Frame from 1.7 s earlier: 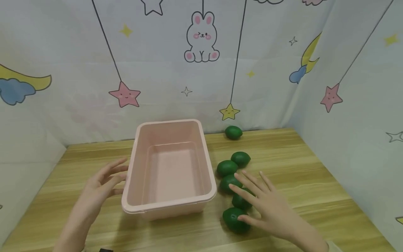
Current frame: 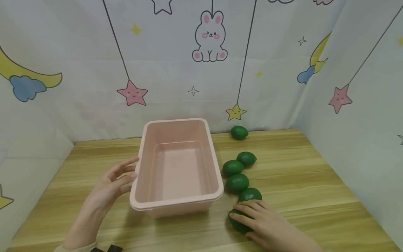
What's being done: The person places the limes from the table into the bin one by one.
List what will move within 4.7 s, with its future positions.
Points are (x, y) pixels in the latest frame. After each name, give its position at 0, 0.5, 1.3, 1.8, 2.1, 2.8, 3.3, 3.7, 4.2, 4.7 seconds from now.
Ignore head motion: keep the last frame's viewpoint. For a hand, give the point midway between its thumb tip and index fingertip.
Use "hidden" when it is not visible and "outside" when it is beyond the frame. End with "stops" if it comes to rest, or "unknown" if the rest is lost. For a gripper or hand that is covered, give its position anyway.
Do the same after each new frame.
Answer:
green lime: (241, 220) (241, 220) (240, 220) (240, 220) (241, 217) (242, 210) (242, 204) (242, 200) (239, 193) (236, 187)
right hand: (233, 223) (232, 223) (230, 222) (232, 222) (233, 220) (233, 213) (236, 208) (236, 203) (235, 198) (229, 190)

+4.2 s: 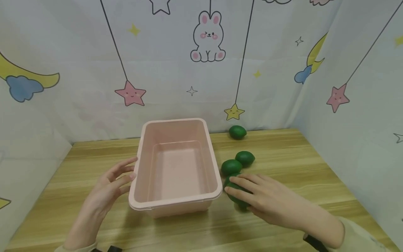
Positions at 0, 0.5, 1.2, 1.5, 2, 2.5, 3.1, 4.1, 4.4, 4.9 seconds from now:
green lime: (238, 193) (234, 186) (223, 177) (216, 169) (205, 162) (194, 158) (182, 155) (169, 168) (168, 174) (165, 180)
right hand: (234, 197) (228, 189) (218, 180) (211, 172) (200, 164) (189, 159) (177, 158) (166, 170) (165, 175) (163, 179)

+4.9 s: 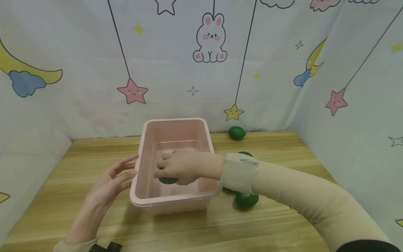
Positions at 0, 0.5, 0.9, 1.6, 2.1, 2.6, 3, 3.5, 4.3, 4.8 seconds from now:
green lime: (169, 174) (169, 176) (170, 179) (179, 187) (170, 184) stops
right hand: (163, 177) (166, 180) (168, 183) (166, 185) (168, 179) (169, 170) (170, 158) (181, 152) (196, 150) (206, 155)

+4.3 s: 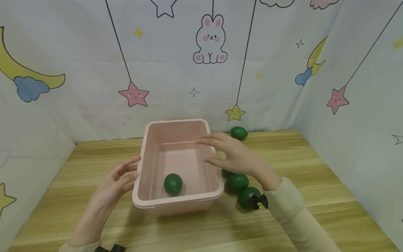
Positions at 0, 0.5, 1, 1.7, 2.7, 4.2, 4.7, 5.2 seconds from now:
right hand: (198, 151) (208, 156) (219, 164) (225, 172) (235, 180) (243, 196) (243, 199) (241, 200)

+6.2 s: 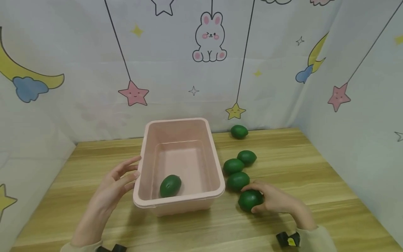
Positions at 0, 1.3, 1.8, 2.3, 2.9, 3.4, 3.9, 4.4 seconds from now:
green lime: (251, 200) (251, 195) (251, 187) (247, 179) (243, 173) (240, 168) (238, 162) (231, 158)
right hand: (242, 199) (242, 195) (241, 186) (238, 179) (234, 172) (231, 167) (230, 162) (223, 160)

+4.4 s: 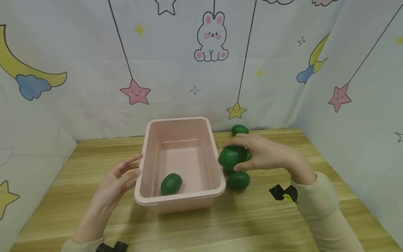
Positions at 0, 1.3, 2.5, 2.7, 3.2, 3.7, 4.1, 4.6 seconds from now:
green lime: (232, 157) (212, 149) (195, 144) (193, 143) (187, 143) (181, 142) (174, 141) (171, 142)
right hand: (224, 159) (204, 150) (187, 147) (185, 146) (179, 146) (172, 144) (167, 144) (165, 144)

